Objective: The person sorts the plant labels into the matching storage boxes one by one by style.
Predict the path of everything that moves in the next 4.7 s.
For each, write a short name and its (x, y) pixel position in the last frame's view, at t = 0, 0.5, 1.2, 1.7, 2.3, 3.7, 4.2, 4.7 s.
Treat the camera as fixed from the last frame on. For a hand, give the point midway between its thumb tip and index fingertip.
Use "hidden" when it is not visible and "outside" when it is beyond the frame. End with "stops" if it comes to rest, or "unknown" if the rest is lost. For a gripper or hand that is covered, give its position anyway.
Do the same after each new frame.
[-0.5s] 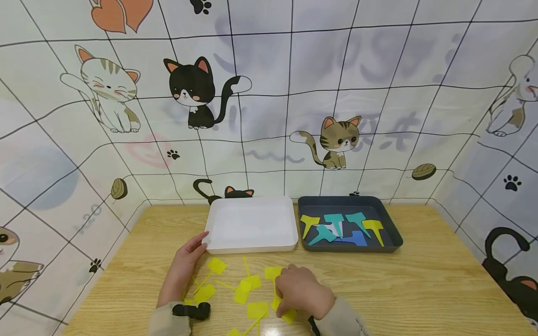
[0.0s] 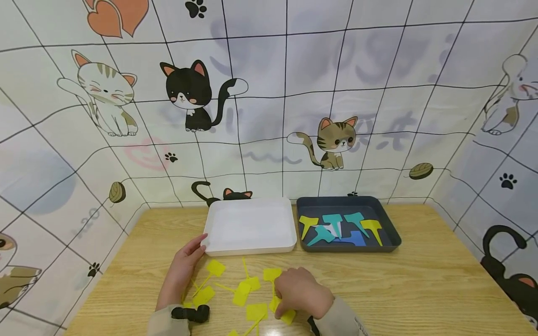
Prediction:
yellow T-shaped plant label with a wide tapered stake: (284, 312) (283, 311) (286, 300) (287, 273) (308, 242) (353, 210) (353, 208) (355, 216)
right hand: (284, 311) (283, 309) (289, 295) (299, 270) (321, 240) (368, 215) (374, 217) (373, 219)

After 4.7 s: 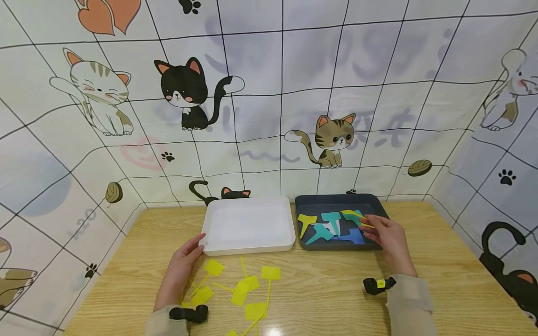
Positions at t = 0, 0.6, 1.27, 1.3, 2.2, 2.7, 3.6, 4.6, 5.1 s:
right hand: (372, 216) (361, 219) (358, 223) (358, 223) (326, 219) (300, 234) (352, 210) (411, 219) (396, 223)

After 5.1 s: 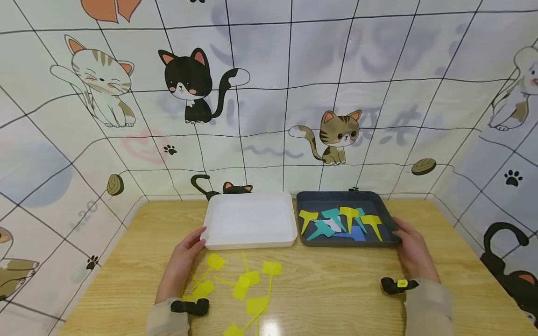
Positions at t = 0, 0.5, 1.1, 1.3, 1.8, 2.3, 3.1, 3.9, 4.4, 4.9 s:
yellow plant label with a thin stem: (190, 297) (190, 297) (190, 297) (190, 297) (190, 297) (190, 297) (175, 301) (190, 304) (193, 303) (209, 293)
left hand: (208, 234) (206, 233) (205, 231) (201, 226) (184, 243) (186, 273) (178, 288) (182, 301) (186, 302) (200, 295)

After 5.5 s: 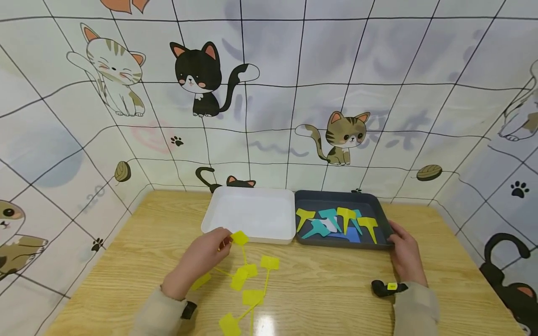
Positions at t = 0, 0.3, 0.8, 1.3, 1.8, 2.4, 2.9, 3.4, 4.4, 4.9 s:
yellow plant label with a thin stem: (239, 238) (256, 229) (273, 228) (278, 231) stops
left hand: (234, 246) (252, 237) (269, 232) (272, 232) (274, 235) (274, 233) (264, 245) (272, 262) (271, 268) (275, 262)

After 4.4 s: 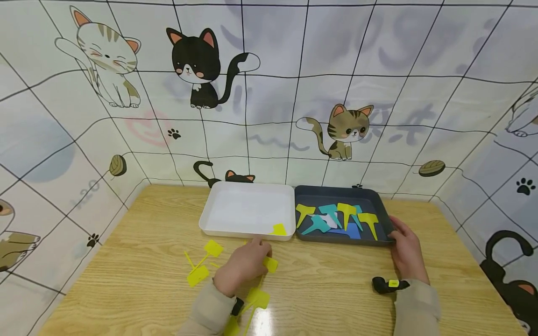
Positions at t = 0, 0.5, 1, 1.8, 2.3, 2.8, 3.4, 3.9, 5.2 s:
yellow plant label with a thin stem: (271, 265) (271, 262) (274, 249) (264, 216) (256, 213) (255, 217) (264, 227) stops
left hand: (270, 265) (275, 259) (279, 246) (268, 221) (260, 220) (261, 228) (263, 237) (263, 230) (246, 272)

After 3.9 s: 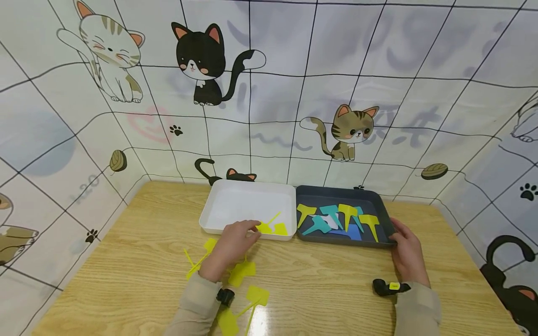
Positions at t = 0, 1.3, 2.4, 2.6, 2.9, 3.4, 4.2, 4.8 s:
yellow plant label with a thin stem: (237, 275) (240, 271) (237, 277) (241, 279) (246, 259) (248, 220) (249, 198) (247, 214)
left hand: (264, 230) (247, 271) (239, 274) (246, 270) (250, 257) (250, 227) (256, 206) (255, 221)

